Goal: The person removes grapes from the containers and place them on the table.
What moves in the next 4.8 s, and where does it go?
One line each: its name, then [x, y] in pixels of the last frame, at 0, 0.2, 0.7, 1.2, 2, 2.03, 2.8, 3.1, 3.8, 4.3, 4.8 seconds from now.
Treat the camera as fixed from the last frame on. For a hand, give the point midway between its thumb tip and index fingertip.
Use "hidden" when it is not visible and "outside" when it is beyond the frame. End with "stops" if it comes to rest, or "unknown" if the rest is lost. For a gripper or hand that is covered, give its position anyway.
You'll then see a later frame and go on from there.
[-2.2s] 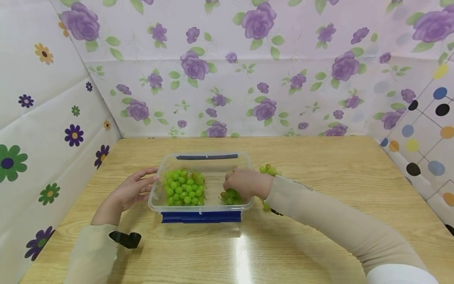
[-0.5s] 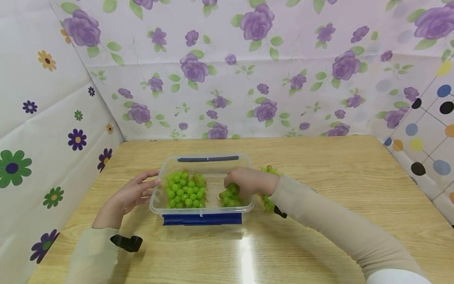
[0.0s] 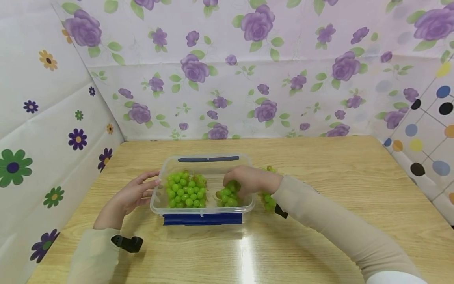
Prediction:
small bunch of green grapes: [228, 196] [228, 195] [227, 194] [226, 194] [223, 182] [223, 182] [226, 171] [229, 169] [242, 159] [255, 152] [267, 150]
right hand: [230, 189] [229, 189] [228, 188] [226, 188] [225, 176] [225, 176] [229, 167] [232, 165] [246, 156] [258, 150] [270, 148]

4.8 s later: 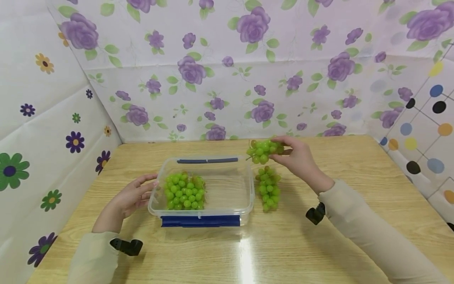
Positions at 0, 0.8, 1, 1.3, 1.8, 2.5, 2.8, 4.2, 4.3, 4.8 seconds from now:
small bunch of green grapes: [264, 150] [276, 147] [278, 148] [281, 150] [286, 153] [289, 157] [290, 160] [286, 164] stops
right hand: [267, 148] [278, 146] [280, 148] [283, 149] [287, 152] [290, 155] [291, 158] [286, 161] stops

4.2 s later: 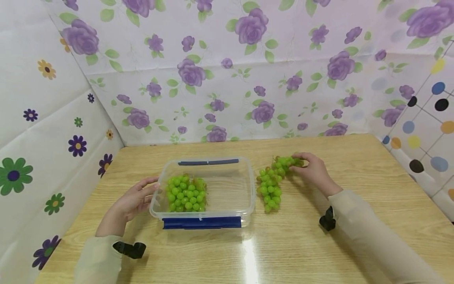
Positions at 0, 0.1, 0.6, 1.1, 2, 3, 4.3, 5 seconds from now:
right hand: [287, 161] [287, 161] [287, 158] [284, 158] [271, 164] [254, 169] [231, 183] [222, 192]

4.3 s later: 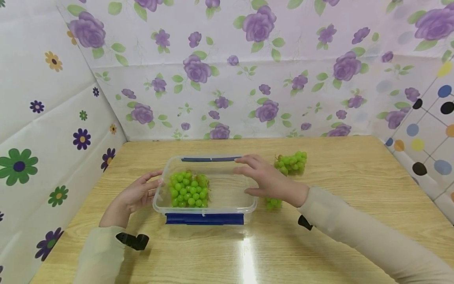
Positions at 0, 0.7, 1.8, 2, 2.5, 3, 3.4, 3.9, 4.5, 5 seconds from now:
right hand: [235, 180] [226, 189] [208, 198] [205, 199] [200, 200] [196, 201] [195, 197] stops

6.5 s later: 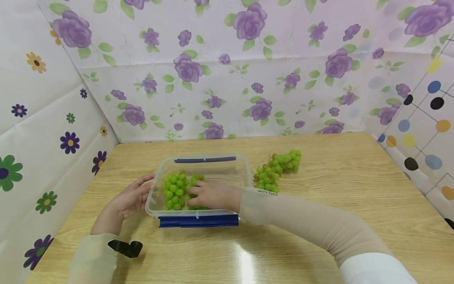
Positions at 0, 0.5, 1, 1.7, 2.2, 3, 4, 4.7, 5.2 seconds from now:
bunch of green grapes with bare stem: [196, 195] [196, 195] [196, 195] [197, 196] [198, 196] [201, 195] [200, 194] [200, 193] [203, 188]
right hand: [193, 202] [194, 201] [194, 201] [195, 199] [195, 199] [199, 195] [197, 193] [197, 192] [203, 186]

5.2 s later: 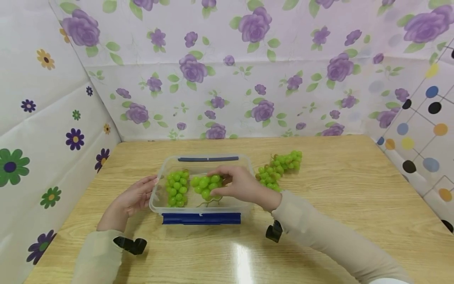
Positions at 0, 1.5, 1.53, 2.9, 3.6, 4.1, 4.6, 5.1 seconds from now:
bunch of green grapes with bare stem: [208, 185] [223, 178] [223, 178] [241, 166] [254, 159] [267, 157] [282, 158] [294, 161]
right hand: [207, 184] [222, 175] [223, 175] [241, 162] [255, 158] [267, 155] [281, 156] [295, 157]

